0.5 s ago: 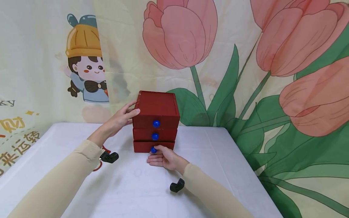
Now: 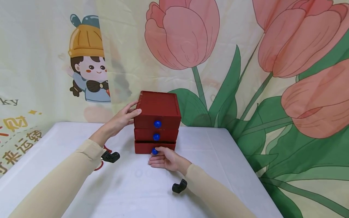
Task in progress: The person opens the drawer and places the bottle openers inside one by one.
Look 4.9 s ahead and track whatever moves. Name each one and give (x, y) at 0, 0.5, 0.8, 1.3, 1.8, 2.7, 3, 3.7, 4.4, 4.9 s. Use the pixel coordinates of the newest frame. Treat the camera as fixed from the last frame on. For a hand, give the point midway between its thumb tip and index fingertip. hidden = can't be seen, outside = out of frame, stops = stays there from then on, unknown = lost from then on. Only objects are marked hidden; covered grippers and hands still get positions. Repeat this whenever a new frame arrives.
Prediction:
red drawer with blue knob: (155, 147) (155, 149) (155, 151) (154, 154) (154, 157) stops
right hand: (151, 153) (150, 157) (150, 160) (150, 165) (150, 170) (151, 175) (157, 177) (185, 164) (181, 113) (175, 106)

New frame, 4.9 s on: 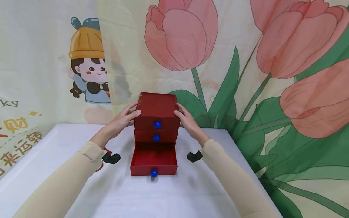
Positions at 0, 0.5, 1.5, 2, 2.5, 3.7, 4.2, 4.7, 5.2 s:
red bottle opener: (100, 167) (100, 167) (100, 167) (100, 167) (95, 163) (96, 163) (101, 157) (110, 151) (115, 148)
left hand: (138, 107) (138, 106) (111, 134) (101, 152) (93, 165) (94, 167) (99, 162) (108, 156) (114, 152)

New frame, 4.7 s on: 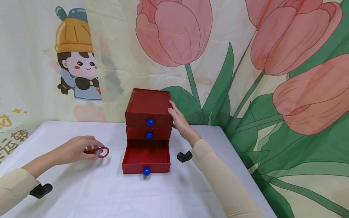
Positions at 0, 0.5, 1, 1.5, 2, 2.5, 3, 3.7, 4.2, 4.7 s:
red bottle opener: (98, 151) (103, 148) (109, 145) (125, 145) (136, 147) (146, 149) (153, 152) (157, 156) (159, 157) (160, 159)
left hand: (99, 155) (105, 151) (111, 148) (125, 148) (137, 149) (147, 152) (153, 155) (158, 157) stops

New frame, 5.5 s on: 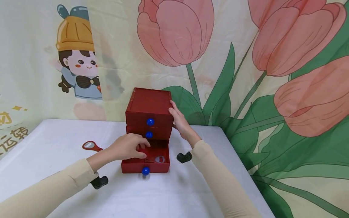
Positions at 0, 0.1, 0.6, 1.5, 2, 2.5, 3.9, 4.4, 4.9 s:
red bottle opener: (92, 147) (92, 147) (92, 147) (92, 147) (92, 147) (93, 147) (96, 150) (106, 147) (118, 146)
left hand: (146, 153) (143, 151) (126, 142) (101, 140) (97, 146) (94, 151) (93, 153) (104, 150) (116, 151)

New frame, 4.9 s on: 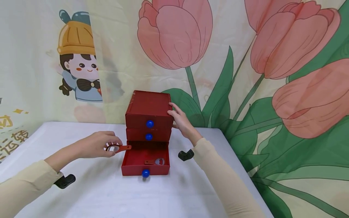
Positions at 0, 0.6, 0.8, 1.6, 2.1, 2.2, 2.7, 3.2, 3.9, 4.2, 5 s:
red bottle opener: (119, 148) (130, 152) (134, 152) (141, 157) (142, 159) (142, 160) (138, 163) stops
left hand: (117, 153) (127, 155) (131, 156) (138, 159) (139, 161) (139, 162) (139, 160) (133, 155) (119, 157) (114, 163) (122, 180)

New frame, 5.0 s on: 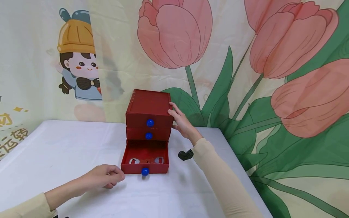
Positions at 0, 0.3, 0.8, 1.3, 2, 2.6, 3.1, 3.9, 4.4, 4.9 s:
red drawer with blue knob: (146, 159) (146, 159) (146, 159) (146, 159) (146, 158) (145, 156) (146, 154) (147, 151) (146, 149) (147, 147)
left hand: (121, 178) (128, 179) (138, 176) (142, 174) (144, 171) (143, 166) (144, 162) (145, 157) (145, 154) (145, 151)

